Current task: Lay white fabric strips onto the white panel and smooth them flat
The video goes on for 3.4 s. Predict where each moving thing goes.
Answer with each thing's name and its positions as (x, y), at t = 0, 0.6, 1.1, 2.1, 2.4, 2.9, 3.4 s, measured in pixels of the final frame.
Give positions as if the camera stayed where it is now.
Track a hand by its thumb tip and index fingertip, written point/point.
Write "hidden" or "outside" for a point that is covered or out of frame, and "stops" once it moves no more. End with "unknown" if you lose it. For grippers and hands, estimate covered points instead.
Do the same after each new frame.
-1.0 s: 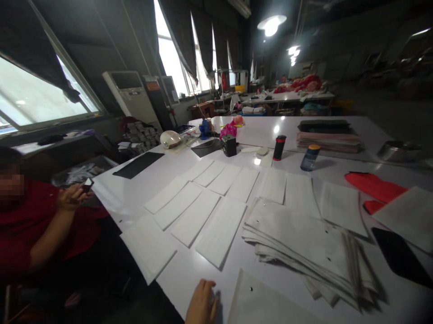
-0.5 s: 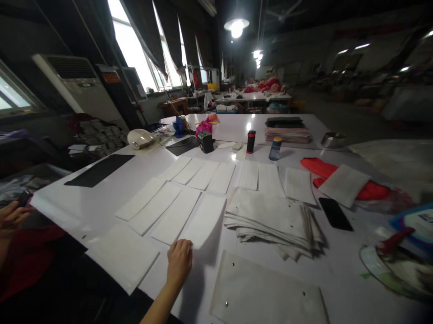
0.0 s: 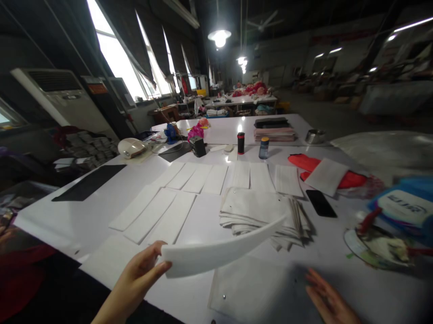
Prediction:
white fabric strip: (220, 253) (266, 297) (262, 291) (263, 292) (263, 291) (269, 292) (262, 286)
left hand: (168, 261)/(169, 257) (219, 269)/(214, 265) (220, 267)/(218, 266) (221, 269)/(220, 265) (221, 269)/(220, 262) (233, 278)/(236, 261) (241, 284)/(240, 260)

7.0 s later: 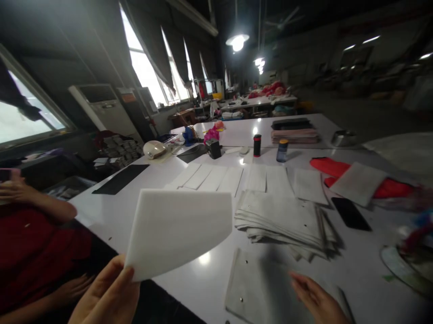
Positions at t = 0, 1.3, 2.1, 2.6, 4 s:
white fabric strip: (181, 229) (285, 304) (280, 301) stops
left hand: (133, 270)/(131, 258) (234, 289)/(233, 286) (238, 288)/(233, 288) (246, 290)/(247, 278) (269, 299)/(263, 262)
right hand: (297, 280)/(289, 270) outside outside outside (308, 305)/(311, 281)

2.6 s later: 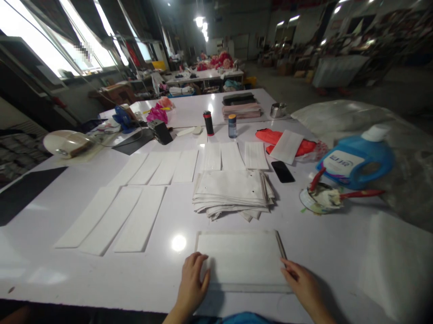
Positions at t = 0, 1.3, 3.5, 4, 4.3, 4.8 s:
white fabric strip: (141, 218) (141, 218) (141, 218) (137, 218) (161, 230) (238, 260)
left hand: (207, 269)/(207, 258) (229, 265)/(221, 237) (147, 268)/(148, 261) (124, 254)/(128, 251) (104, 279)/(107, 271) (178, 250)/(176, 252)
right hand: (284, 269)/(281, 260) (257, 254)/(259, 235) unknown

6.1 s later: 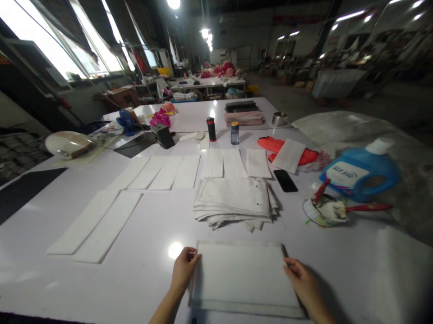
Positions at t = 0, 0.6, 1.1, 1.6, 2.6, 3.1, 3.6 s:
white fabric strip: (242, 274) (244, 274) (245, 274) (248, 275) (242, 275) (239, 270) (242, 264)
left hand: (200, 253)/(196, 252) (199, 255)/(197, 254) (207, 258)/(205, 247) (232, 286)/(230, 257) (234, 287)/(231, 257) (222, 280)/(214, 251) (217, 278)/(208, 253)
right hand: (286, 267)/(285, 262) (284, 267)/(284, 263) (285, 267)/(284, 263) (285, 268)/(284, 263) (238, 277)/(233, 256) (258, 272)/(259, 250) (268, 207)/(269, 210)

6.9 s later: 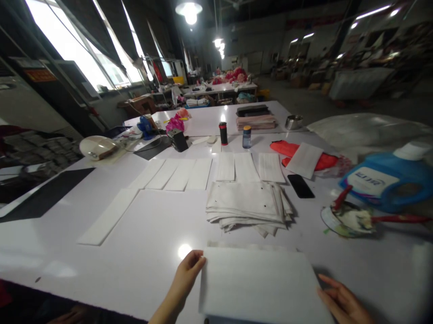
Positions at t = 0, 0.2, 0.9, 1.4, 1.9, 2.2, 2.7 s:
left hand: (207, 258)/(205, 258) (211, 257)/(209, 253) (211, 256)/(208, 251) (211, 257)/(208, 252) (212, 257)/(210, 248) (242, 281)/(243, 257) (247, 287)/(245, 257)
right hand: (320, 290)/(320, 278) (311, 288)/(312, 279) (307, 285)/(306, 281) (307, 285)/(306, 281) (307, 285)/(305, 282) (306, 285)/(305, 281) (285, 278)/(284, 265)

